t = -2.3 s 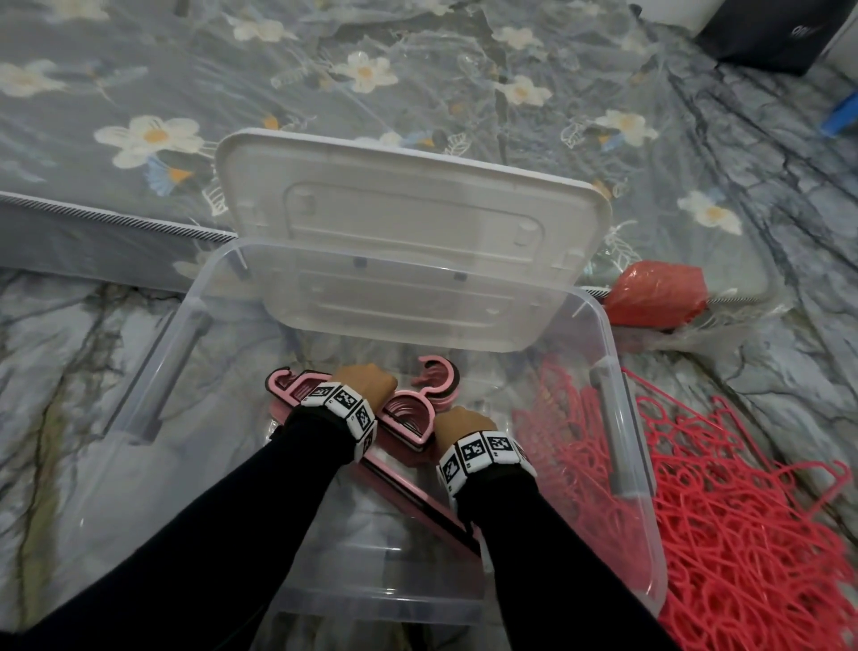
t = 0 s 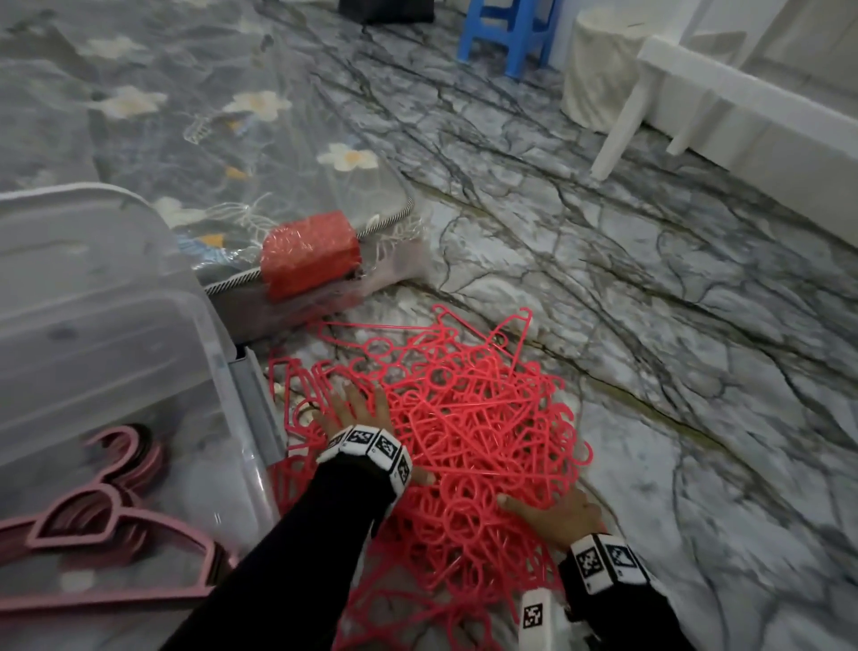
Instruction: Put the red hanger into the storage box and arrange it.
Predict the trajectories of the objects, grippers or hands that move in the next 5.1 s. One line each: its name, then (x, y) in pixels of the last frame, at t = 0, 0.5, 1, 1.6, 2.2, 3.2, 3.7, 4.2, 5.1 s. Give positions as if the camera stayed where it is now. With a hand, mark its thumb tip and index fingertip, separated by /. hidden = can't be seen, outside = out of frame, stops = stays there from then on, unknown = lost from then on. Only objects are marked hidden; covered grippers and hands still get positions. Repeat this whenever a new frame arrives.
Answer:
tangled bunch of red hangers: (463, 423) (463, 423) (452, 420) (455, 416) (460, 406) (534, 256) outside outside outside
left hand: (422, 475)/(364, 403) (449, 492)/(403, 424) (441, 433)/(406, 438) (460, 454)/(408, 422) (479, 479)/(424, 430) (577, 356)/(509, 283) (447, 51)/outside outside outside
right hand: (497, 496)/(559, 485) (500, 475)/(562, 471) (472, 485)/(557, 463) (482, 479)/(529, 464) (477, 469)/(523, 461) (604, 326)/(653, 305) outside outside (158, 436)/(172, 392)

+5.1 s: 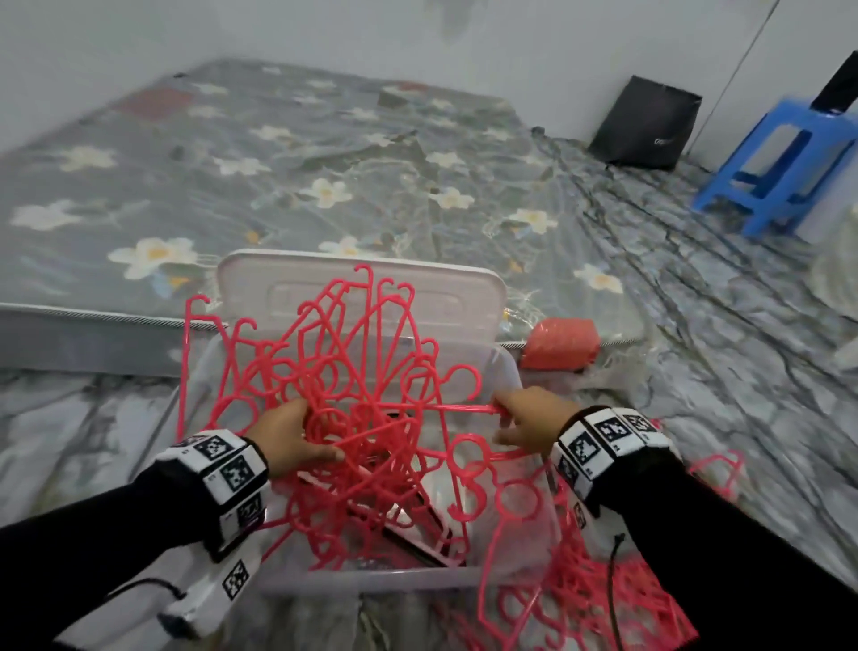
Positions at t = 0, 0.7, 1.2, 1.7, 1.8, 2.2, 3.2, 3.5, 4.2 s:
tangled bunch of red hangers: (355, 423) (360, 475) (361, 488) (356, 497) (357, 498) (359, 503) (320, 497) stops
red hanger: hidden hidden hidden (415, 400) (416, 401) (425, 387) (384, 338) (378, 371) (376, 405)
left hand: (345, 453)/(324, 420) (338, 441)/(324, 417) (441, 460)/(445, 425) (397, 412)/(392, 407) (395, 415)/(388, 409) (401, 409)/(411, 390) (363, 304)/(373, 286) (359, 341)/(373, 331) (373, 352)/(360, 317)
right hand: (490, 438)/(495, 412) (469, 420)/(454, 421) (460, 411)/(454, 407) (514, 478)/(518, 427) (521, 522)/(519, 475) (463, 440)/(466, 397) (409, 347)/(426, 326) (409, 369)/(414, 375) (407, 372)/(400, 373)

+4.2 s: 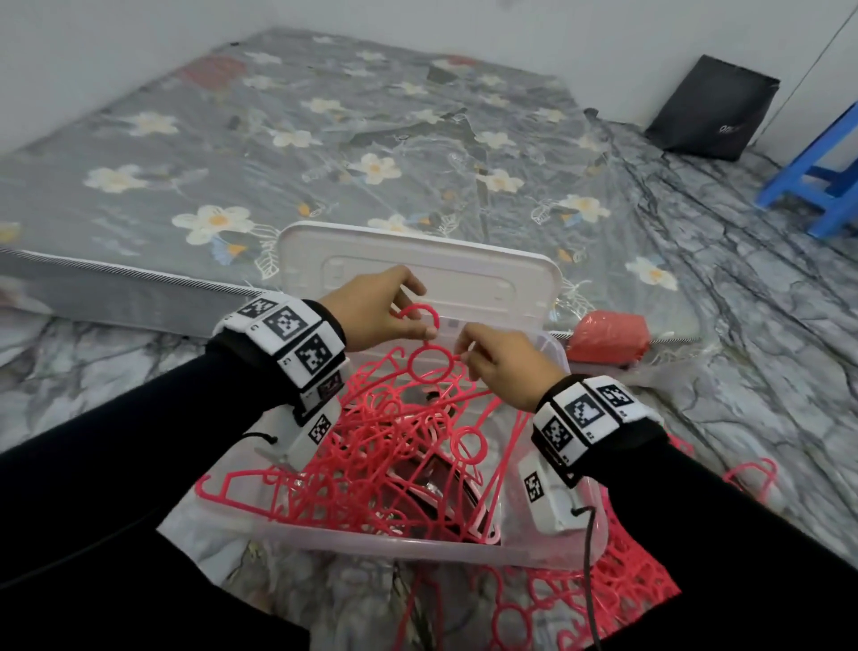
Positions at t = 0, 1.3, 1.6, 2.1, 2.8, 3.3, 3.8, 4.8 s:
red hanger: (432, 383) (456, 322) (442, 316) (428, 317) (413, 313) (443, 322) (441, 324) (420, 288)
red hanger: hidden hidden hidden hidden (384, 394) (448, 378) (426, 377) (413, 345)
left hand: (435, 331)/(421, 295) (432, 316)/(443, 326) (418, 306)/(428, 312) (412, 292)/(419, 308) (398, 287)/(403, 304) (453, 329)/(440, 323) (434, 313)/(425, 313) (404, 279)/(404, 285)
right hand: (464, 353)/(456, 354) (414, 415)/(412, 414) (419, 449)/(420, 445) (508, 432)/(499, 418) (392, 408)/(384, 410) (453, 303)/(457, 294) (471, 292)/(483, 278) (487, 404)/(504, 405)

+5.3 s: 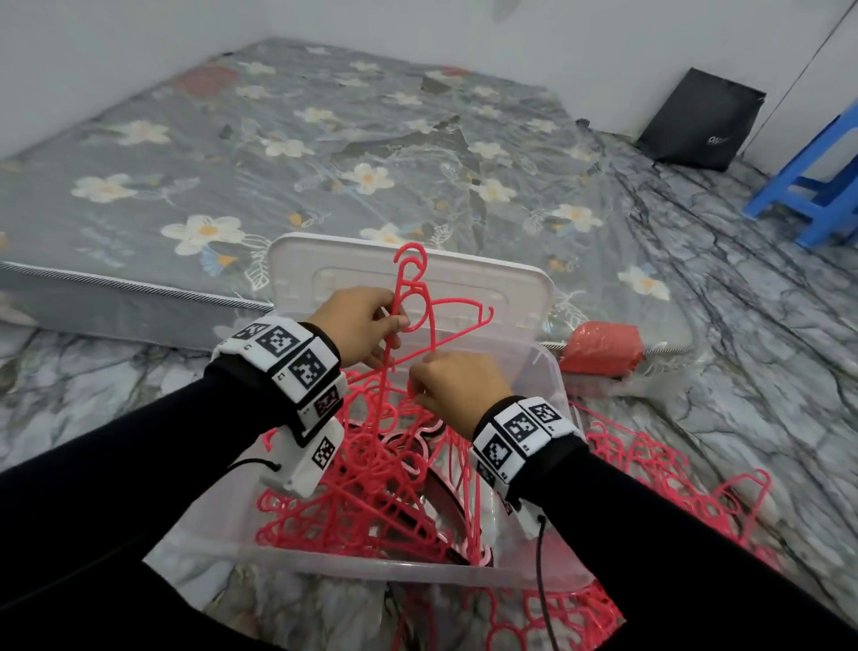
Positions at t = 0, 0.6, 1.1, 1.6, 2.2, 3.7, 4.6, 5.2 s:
red hanger: (413, 325) (392, 327) (377, 264) (353, 261) (437, 319) (429, 305) (411, 296) (392, 296)
red hanger: (405, 376) (410, 374) (418, 304) (435, 288) (444, 322) hidden hidden hidden
left hand: (405, 317)/(404, 323) (385, 324)/(388, 326) (365, 253)/(374, 259) (352, 242)/(360, 252) (419, 299)/(424, 318) (462, 302)/(423, 308) (420, 295)/(412, 291) (394, 289)/(383, 288)
right hand: (415, 385)/(413, 383) (444, 363)/(447, 364) (485, 308)/(492, 324) (452, 295)/(452, 292) (420, 320)/(421, 322) (437, 305)/(437, 277) (415, 391)/(422, 387) (456, 397)/(454, 395)

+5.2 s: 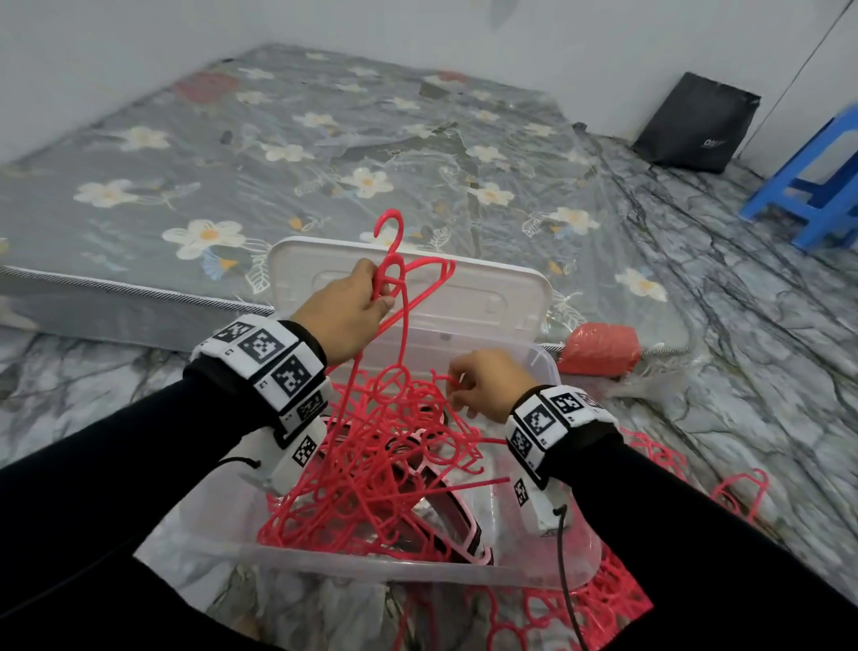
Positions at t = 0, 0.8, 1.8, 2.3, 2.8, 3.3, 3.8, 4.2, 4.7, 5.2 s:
red hanger: (391, 298) (399, 289) (424, 328) (380, 249) (349, 225) (419, 332) (426, 340) (394, 322) (372, 309) (373, 303)
red hanger: (382, 383) (382, 373) (406, 387) (400, 331) (438, 328) (430, 339) hidden hidden hidden hidden
left hand: (393, 291)/(383, 290) (399, 286)/(386, 282) (424, 333)/(413, 324) (382, 241)/(369, 244) (366, 209)/(340, 235) (417, 334)/(392, 328) (422, 324)/(409, 329) (376, 291)/(362, 310) (350, 286)/(336, 310) (352, 280)/(340, 300)
right hand: (455, 398)/(453, 396) (430, 436)/(414, 425) (433, 369)/(433, 365) (451, 382)/(443, 384) (465, 337)/(473, 342) (443, 326)/(449, 319) (458, 326)/(451, 317) (456, 344)/(462, 317) (448, 452)/(450, 440) (419, 419)/(413, 416)

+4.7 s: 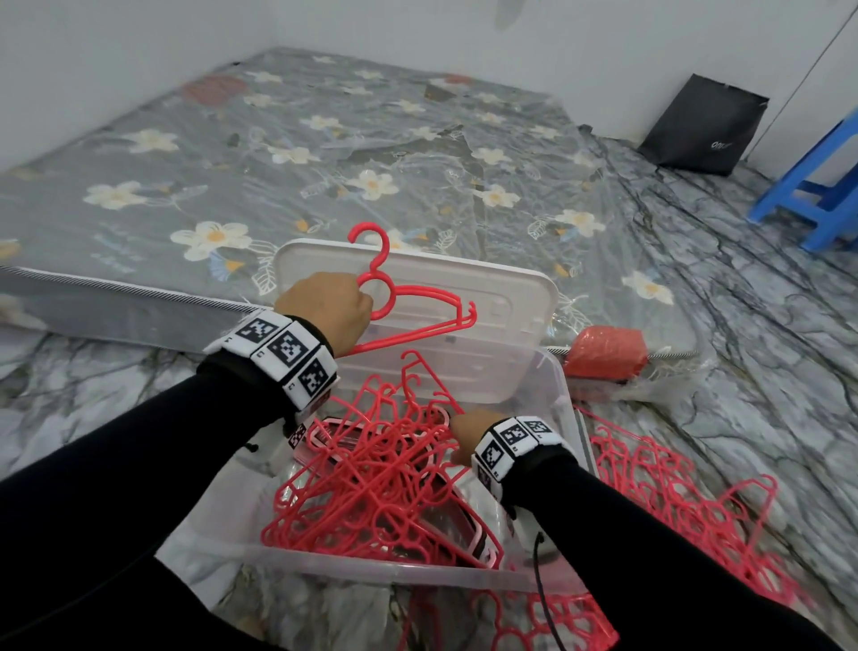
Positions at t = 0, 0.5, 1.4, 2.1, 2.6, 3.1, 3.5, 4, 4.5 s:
red hanger: (378, 311) (380, 305) (390, 297) (393, 294) (396, 307) (432, 337) (431, 346) (394, 300) (398, 308)
red hanger: hidden (445, 468) (469, 476) (471, 409) (468, 408) (452, 359) hidden hidden hidden
left hand: (356, 288)/(343, 312) (359, 282)/(346, 303) (390, 290)/(368, 295) (388, 287)/(369, 290) (384, 293)/(367, 300) (451, 335)/(412, 336) (435, 333)/(403, 338) (384, 282)/(369, 289) (407, 297)/(370, 303)
right hand: (453, 455)/(455, 443) (424, 421)/(419, 418) (493, 437)/(499, 422) (444, 353)/(441, 354) (428, 354)/(423, 355) (463, 279)/(458, 281) (458, 270)/(454, 271) (408, 462)/(407, 472) (396, 484)/(395, 479)

